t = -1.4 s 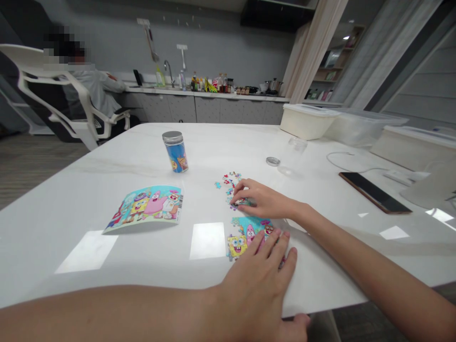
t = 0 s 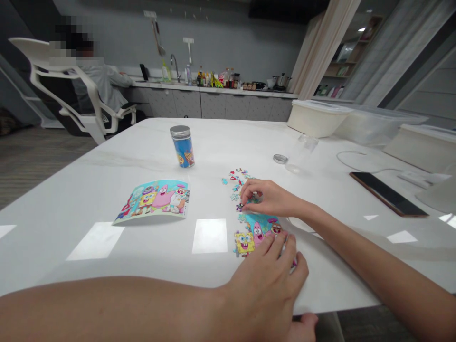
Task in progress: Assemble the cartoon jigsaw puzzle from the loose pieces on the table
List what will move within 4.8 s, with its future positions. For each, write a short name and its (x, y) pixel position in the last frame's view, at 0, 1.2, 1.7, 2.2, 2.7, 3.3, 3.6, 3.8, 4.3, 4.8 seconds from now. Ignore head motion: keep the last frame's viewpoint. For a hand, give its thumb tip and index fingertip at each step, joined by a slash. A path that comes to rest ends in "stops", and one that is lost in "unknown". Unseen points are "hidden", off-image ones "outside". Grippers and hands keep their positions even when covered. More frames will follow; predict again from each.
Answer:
purple and white jigsaw piece: (240, 207) (237, 226) stops
left hand: (316, 320)/(300, 255) (318, 318)/(298, 254) (319, 318)/(298, 254) (318, 319)/(299, 254) (319, 320)/(298, 255) (318, 321)/(299, 255) (320, 329)/(300, 255) (333, 334)/(301, 249) (216, 184)/(220, 183) (232, 199)/(239, 192)
right hand: (245, 208)/(246, 207) (244, 224)/(235, 227) (242, 226)/(236, 230) (241, 224)/(235, 226) (246, 213)/(237, 220) (248, 195)/(241, 199) (266, 175)/(258, 175) (270, 174)/(263, 173) (267, 178)/(258, 178) (252, 198)/(247, 196)

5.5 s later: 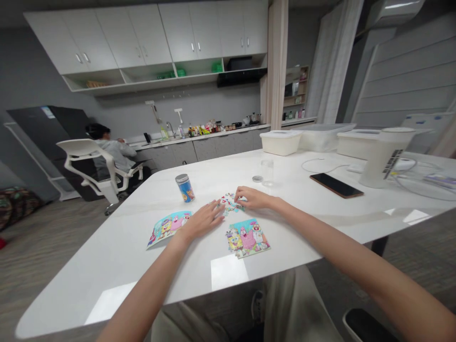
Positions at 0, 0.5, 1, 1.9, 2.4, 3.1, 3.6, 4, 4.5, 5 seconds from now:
turquoise jigsaw piece: hidden hidden hidden hidden hidden hidden hidden (235, 203) (235, 205) (230, 212)
left hand: (223, 218)/(226, 207) (225, 211)/(226, 202) (224, 213)/(224, 205) (228, 212)/(229, 206) (227, 211)/(228, 206) (229, 212)/(229, 206) (229, 212)/(229, 206) (232, 210)/(233, 208) (232, 210)/(234, 208) (222, 210)/(216, 216)
right hand: (239, 202)/(235, 205) (234, 211)/(233, 208) (239, 210)/(236, 211) (240, 210)/(237, 210) (241, 211)/(238, 212) (240, 213)/(236, 210) (242, 205)/(235, 202) (241, 207)/(235, 201) (241, 207)/(235, 202) (234, 215)/(230, 209)

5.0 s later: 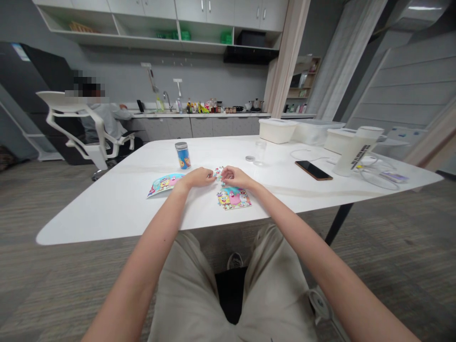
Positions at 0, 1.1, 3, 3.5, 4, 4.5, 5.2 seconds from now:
turquoise jigsaw piece: (222, 179) (220, 190) stops
left hand: (215, 178)/(208, 182) (218, 194)/(204, 185) (211, 176)/(201, 180) (204, 173)/(203, 171) (203, 177)/(203, 181) (212, 178)/(211, 180) (205, 175)/(204, 178)
right hand: (224, 182)/(222, 177) (220, 188)/(218, 185) (235, 170)/(232, 171) (236, 166)/(231, 166) (230, 172)/(224, 173) (228, 173)/(223, 174) (242, 169)/(237, 172)

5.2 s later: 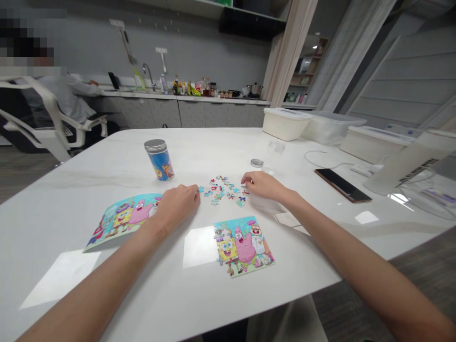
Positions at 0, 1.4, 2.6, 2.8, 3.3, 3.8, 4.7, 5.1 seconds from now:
left hand: (195, 193)/(193, 195) (229, 230)/(229, 226) (192, 198)/(194, 197) (191, 199)/(193, 200) (193, 199)/(200, 193) (196, 203)/(209, 196) (201, 205)/(209, 204) (202, 205)/(209, 202)
right hand: (250, 183)/(242, 186) (249, 192)/(244, 193) (248, 195)/(244, 195) (252, 193)/(245, 194) (251, 191)/(243, 194) (248, 198)/(244, 201) (234, 191)/(227, 189) (229, 190)/(222, 184)

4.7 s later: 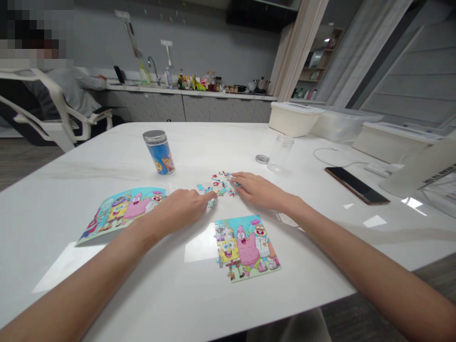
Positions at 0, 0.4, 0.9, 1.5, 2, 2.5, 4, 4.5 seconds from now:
dark purple and blue jigsaw piece: hidden hidden hidden (236, 185) (229, 196) (225, 217) (225, 233) (224, 234)
left hand: (202, 202)/(210, 201) (202, 202)/(210, 199) (203, 202)/(210, 198) (202, 201)/(211, 196) (206, 206)/(214, 205) (216, 244)/(225, 244) (215, 246)/(219, 250) (216, 247)/(221, 249)
right hand: (237, 187)/(230, 185) (231, 186)/(225, 180) (232, 185)/(227, 185) (236, 184)/(232, 182) (229, 197)/(228, 189) (229, 217)/(226, 209) (231, 230)/(226, 234) (229, 232)/(226, 234)

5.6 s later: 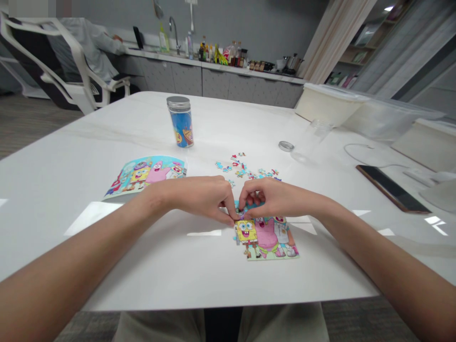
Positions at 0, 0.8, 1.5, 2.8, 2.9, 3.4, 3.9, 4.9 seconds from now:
left hand: (232, 224)/(237, 230) (231, 222)/(243, 206) (245, 230)/(251, 232) (238, 231)/(245, 241) (237, 231)/(243, 241) (247, 239)/(256, 244) (246, 237)/(253, 241) (235, 205)/(236, 206)
right hand: (244, 219)/(242, 214) (244, 186)/(246, 192) (246, 179)/(247, 184) (245, 181)/(247, 185) (246, 181)/(247, 186) stops

